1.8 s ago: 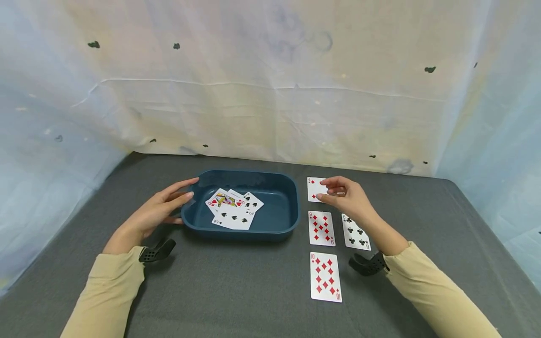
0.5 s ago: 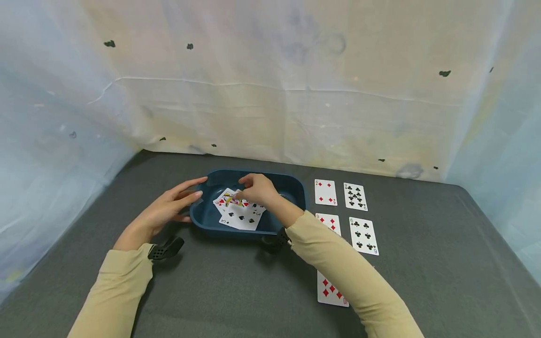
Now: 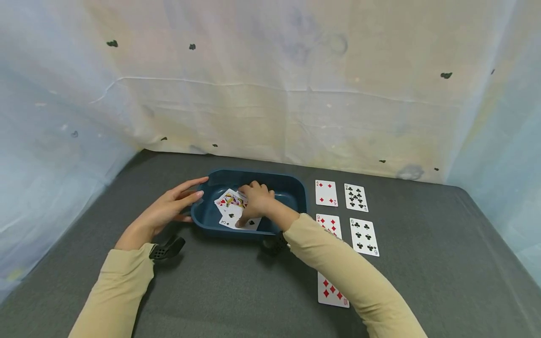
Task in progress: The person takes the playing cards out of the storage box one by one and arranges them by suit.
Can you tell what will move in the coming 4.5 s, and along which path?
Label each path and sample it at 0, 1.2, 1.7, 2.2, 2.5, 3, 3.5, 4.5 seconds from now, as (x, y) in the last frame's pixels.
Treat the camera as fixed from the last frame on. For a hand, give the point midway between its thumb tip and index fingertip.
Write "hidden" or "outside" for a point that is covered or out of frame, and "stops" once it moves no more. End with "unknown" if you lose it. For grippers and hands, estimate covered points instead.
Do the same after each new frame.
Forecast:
two of spades card: (237, 219) (237, 219) (237, 219) (223, 212) (244, 209) (245, 207) (252, 206) (244, 210)
jack of hearts card: (235, 201) (262, 197) (266, 202) (271, 201) (271, 201) hidden hidden hidden
right hand: (232, 207) (260, 193) (264, 193) (221, 213) (235, 215) (244, 213) (254, 207) (248, 209)

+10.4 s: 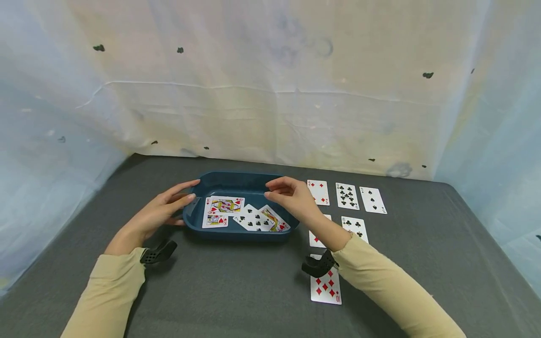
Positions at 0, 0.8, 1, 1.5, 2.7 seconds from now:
seven of spades card: (253, 220) (253, 220) (253, 221) (249, 218) (254, 198)
right hand: (263, 192) (240, 204) (241, 209) (244, 215) (250, 185)

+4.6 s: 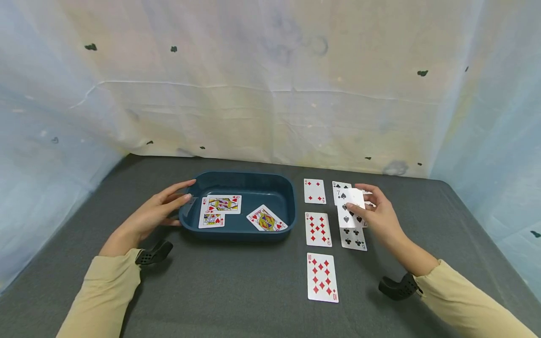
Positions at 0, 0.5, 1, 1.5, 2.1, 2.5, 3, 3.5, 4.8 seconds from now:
seven of spades card: (351, 207) (372, 219) (382, 229) (381, 235) stops
right hand: (348, 195) (369, 206) (379, 218) (378, 224) (376, 224) (362, 206) (325, 191) (288, 186) (252, 211)

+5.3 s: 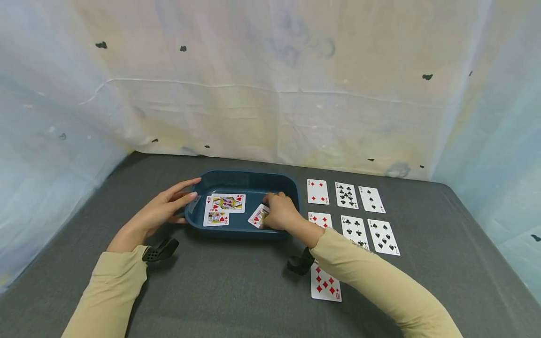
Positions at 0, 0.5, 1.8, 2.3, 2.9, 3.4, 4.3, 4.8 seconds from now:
jack of hearts card: (264, 218) (263, 212) (311, 203) (335, 205) (368, 201) (387, 200) (397, 203) (397, 205)
right hand: (258, 214) (253, 201) (309, 192) (334, 193) (368, 189) (389, 191) (399, 196) (383, 182)

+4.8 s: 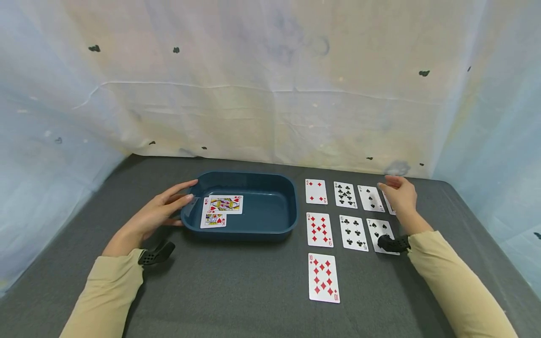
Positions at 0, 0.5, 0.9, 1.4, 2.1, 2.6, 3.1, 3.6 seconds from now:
right hand: (382, 181) (342, 169) (303, 168) (260, 170) (226, 185) (223, 200) (228, 209) (233, 198)

